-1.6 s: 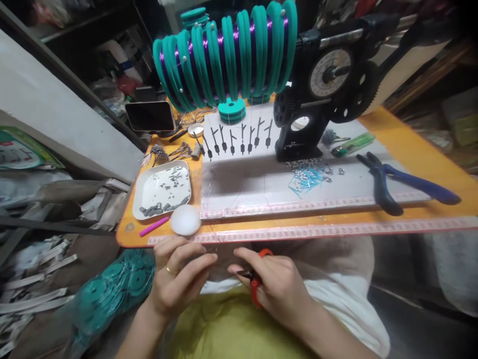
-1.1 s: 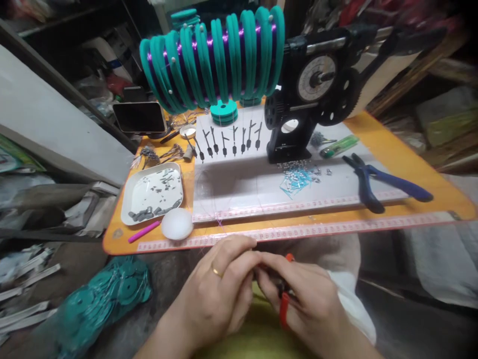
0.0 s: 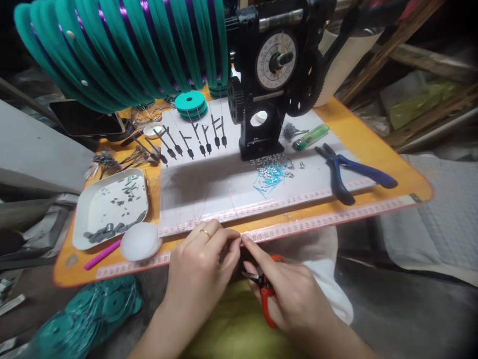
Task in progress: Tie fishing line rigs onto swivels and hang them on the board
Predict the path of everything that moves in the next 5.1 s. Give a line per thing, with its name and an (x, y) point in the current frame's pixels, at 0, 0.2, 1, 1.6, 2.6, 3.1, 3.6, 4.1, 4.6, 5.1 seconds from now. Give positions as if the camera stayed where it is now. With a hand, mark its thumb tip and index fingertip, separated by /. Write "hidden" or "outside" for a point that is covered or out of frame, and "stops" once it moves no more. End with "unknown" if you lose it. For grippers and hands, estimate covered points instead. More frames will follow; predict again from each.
red-handled scissors: (264, 285) (261, 283) (256, 282) (252, 282) (256, 302) (259, 304) (285, 285) (281, 290) (272, 279) (265, 282)
left hand: (233, 239)/(238, 243) (235, 240)/(239, 241) (220, 248)/(227, 243) (221, 245)/(228, 245) (217, 268)/(223, 274) (220, 269)/(228, 271) (228, 251)/(236, 244) (224, 266)/(237, 266) (236, 251)/(241, 251) (234, 241)/(240, 243)

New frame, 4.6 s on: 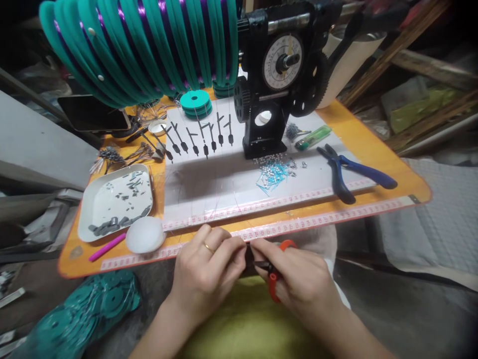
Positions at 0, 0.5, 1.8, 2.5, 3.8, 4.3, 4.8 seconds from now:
red-handled scissors: (273, 273) (266, 276) (257, 270) (261, 294) (266, 292) (277, 305) (281, 290)
thin clear fishing line: hidden hidden hidden hidden hidden (226, 256) (237, 265)
left hand: (239, 246)/(244, 246) (237, 237)/(242, 238) (224, 241)/(232, 242) (227, 249)/(233, 251) (192, 257)/(200, 254) (207, 262)/(215, 262) (226, 264)/(235, 267)
right hand: (270, 256)/(251, 241) (262, 263)/(248, 232) (268, 275)/(244, 239) (233, 303)/(244, 280) (243, 282)/(243, 281) (241, 285)/(238, 272) (249, 273)/(239, 260)

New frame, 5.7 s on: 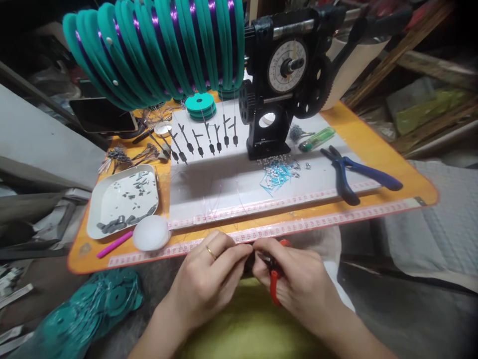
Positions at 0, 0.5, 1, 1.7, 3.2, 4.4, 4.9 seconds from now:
red-handled scissors: (274, 273) (282, 275) (268, 273) (258, 266) (262, 287) (270, 294) (277, 308)
thin clear fishing line: (252, 246) (250, 240) (248, 231) (240, 233) (241, 251) hidden hidden
left hand: (239, 255)/(252, 251) (240, 234)/(243, 236) (242, 236)/(247, 234) (227, 239)/(233, 237) (227, 254)/(234, 258) (186, 260)/(194, 259) (227, 270)/(239, 266)
right hand: (261, 257)/(253, 255) (267, 257)/(256, 245) (268, 259)/(253, 231) (261, 267)/(247, 238) (235, 289)/(239, 277) (240, 294)/(242, 288) (253, 276)/(239, 271)

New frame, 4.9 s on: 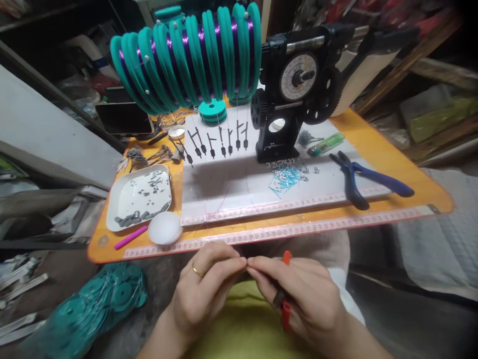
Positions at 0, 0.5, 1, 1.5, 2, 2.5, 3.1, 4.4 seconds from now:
red-handled scissors: (285, 303) (280, 268) (285, 279) (266, 274) (263, 275) (282, 289) (269, 288) (261, 275)
left hand: (236, 265)/(248, 262) (245, 239)/(252, 239) (253, 232)/(256, 234) (241, 238)/(247, 234) (237, 238)/(243, 238) (238, 240)/(244, 242) (235, 254)/(242, 257) unknown
right hand: (261, 272)/(248, 267) (275, 256)/(255, 237) (273, 262)/(263, 234) (267, 261)/(258, 234) (268, 265)/(258, 235) (261, 281)/(255, 260) (238, 289)/(248, 286) (256, 260)/(237, 243)

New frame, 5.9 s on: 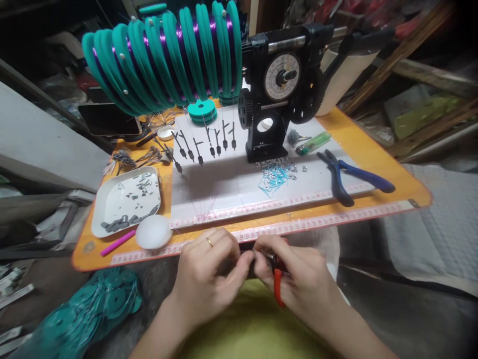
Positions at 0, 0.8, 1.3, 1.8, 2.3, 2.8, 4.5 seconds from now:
red-handled scissors: (277, 273) (274, 291) (267, 275) (253, 283) (255, 282) (260, 282) (254, 272)
left hand: (241, 252)/(241, 263) (240, 235)/(245, 237) (240, 236)/(245, 237) (226, 239)/(232, 238) (227, 239)/(234, 239) (226, 239)/(232, 242) (127, 281)/(127, 273)
right hand: (261, 255)/(256, 258) (259, 278)/(242, 262) (263, 260)/(249, 233) (254, 263)/(247, 233) (264, 266)/(250, 235) (265, 274)/(249, 234) (237, 272)/(235, 228)

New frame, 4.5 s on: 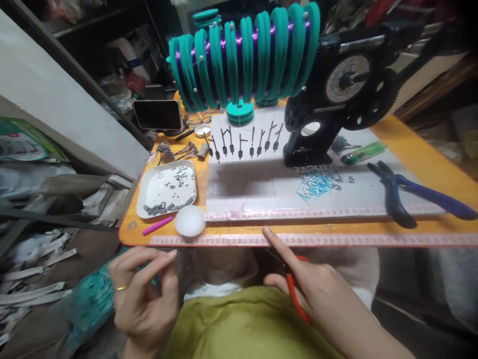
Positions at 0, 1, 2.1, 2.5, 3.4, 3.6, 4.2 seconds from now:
red-handled scissors: (291, 277) hidden (351, 314) (355, 298) (306, 287) (306, 287) (291, 281)
left hand: (168, 260)/(173, 252) (281, 283)/(300, 287) (283, 274)/(298, 273) (288, 266)/(297, 270) (274, 239)/(278, 243) (275, 241)/(278, 244) (263, 239)/(268, 239)

